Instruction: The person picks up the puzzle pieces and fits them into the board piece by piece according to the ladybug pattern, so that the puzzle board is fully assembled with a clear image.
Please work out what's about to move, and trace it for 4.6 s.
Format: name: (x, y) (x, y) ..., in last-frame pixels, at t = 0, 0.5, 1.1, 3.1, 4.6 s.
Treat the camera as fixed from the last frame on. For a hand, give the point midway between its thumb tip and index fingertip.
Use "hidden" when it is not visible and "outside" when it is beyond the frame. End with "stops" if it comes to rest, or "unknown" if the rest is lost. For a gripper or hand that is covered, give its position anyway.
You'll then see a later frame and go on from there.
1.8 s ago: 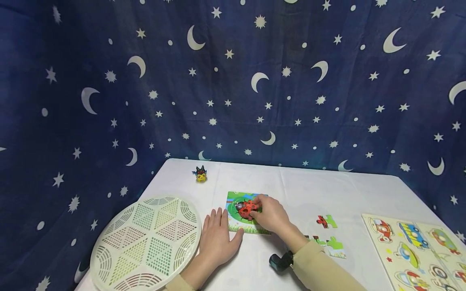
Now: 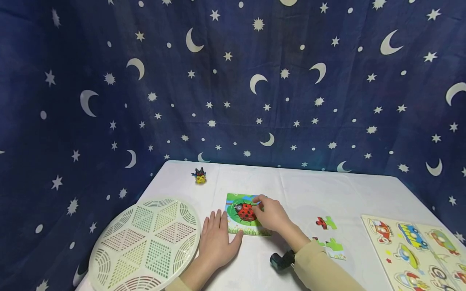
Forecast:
red and green puzzle piece: (326, 222) (326, 222) (326, 222) (326, 222) (288, 216)
right hand: (254, 207) (272, 207) (289, 213) (326, 220) (292, 218)

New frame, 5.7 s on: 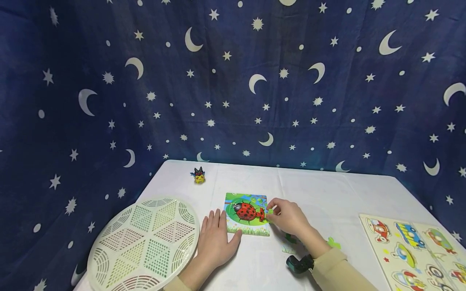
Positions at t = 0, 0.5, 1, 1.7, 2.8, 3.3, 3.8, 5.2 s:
right hand: (269, 215) (265, 214) (262, 213) (262, 214) (265, 215) (279, 224) (287, 237) (284, 244)

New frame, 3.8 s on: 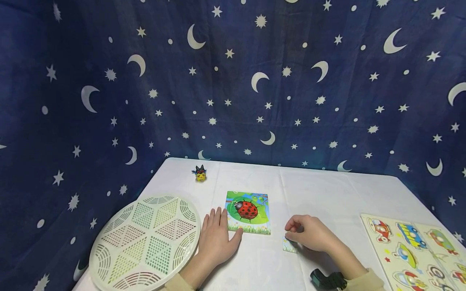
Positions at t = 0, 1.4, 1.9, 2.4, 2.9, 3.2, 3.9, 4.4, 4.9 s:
dark green and white corner puzzle piece: (291, 243) (285, 239) (279, 239) (269, 235) (260, 222) (258, 221) (246, 219) (240, 218) (235, 219)
right hand: (288, 236) (285, 243) (278, 241) (269, 231) (261, 221) (260, 223) (247, 218) (240, 217) (237, 217)

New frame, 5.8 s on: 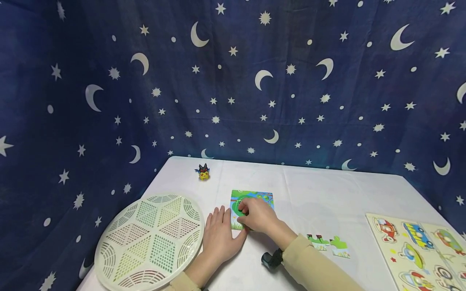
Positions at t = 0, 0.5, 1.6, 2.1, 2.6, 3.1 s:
right hand: (240, 218) (239, 219) (259, 221) (275, 222) (290, 227) (304, 230)

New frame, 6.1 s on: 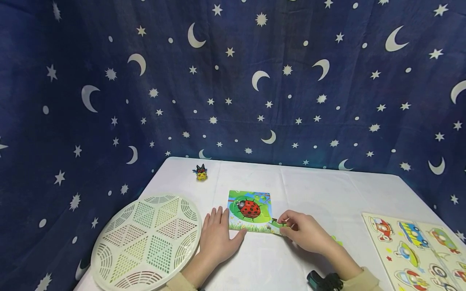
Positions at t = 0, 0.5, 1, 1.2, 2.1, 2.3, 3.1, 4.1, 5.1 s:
puzzle piece with ladybug legs and grass: (277, 226) (271, 223) (265, 221) (263, 221) (253, 221) (249, 222) (248, 224) stops
right hand: (281, 229) (276, 225) (270, 223) (267, 223) (258, 220) (255, 220) (253, 225) (253, 227) (280, 231)

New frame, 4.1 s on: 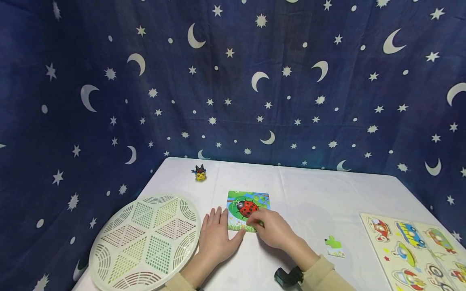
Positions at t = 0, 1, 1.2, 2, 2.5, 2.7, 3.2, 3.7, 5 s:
light green corner puzzle piece: (334, 246) (334, 246) (334, 246) (334, 246) (334, 246) (334, 246) (336, 246) (328, 240) (295, 229)
right hand: (252, 227) (279, 232) (286, 233) (310, 235) (327, 235) (329, 239) (334, 249) (329, 245) (295, 233)

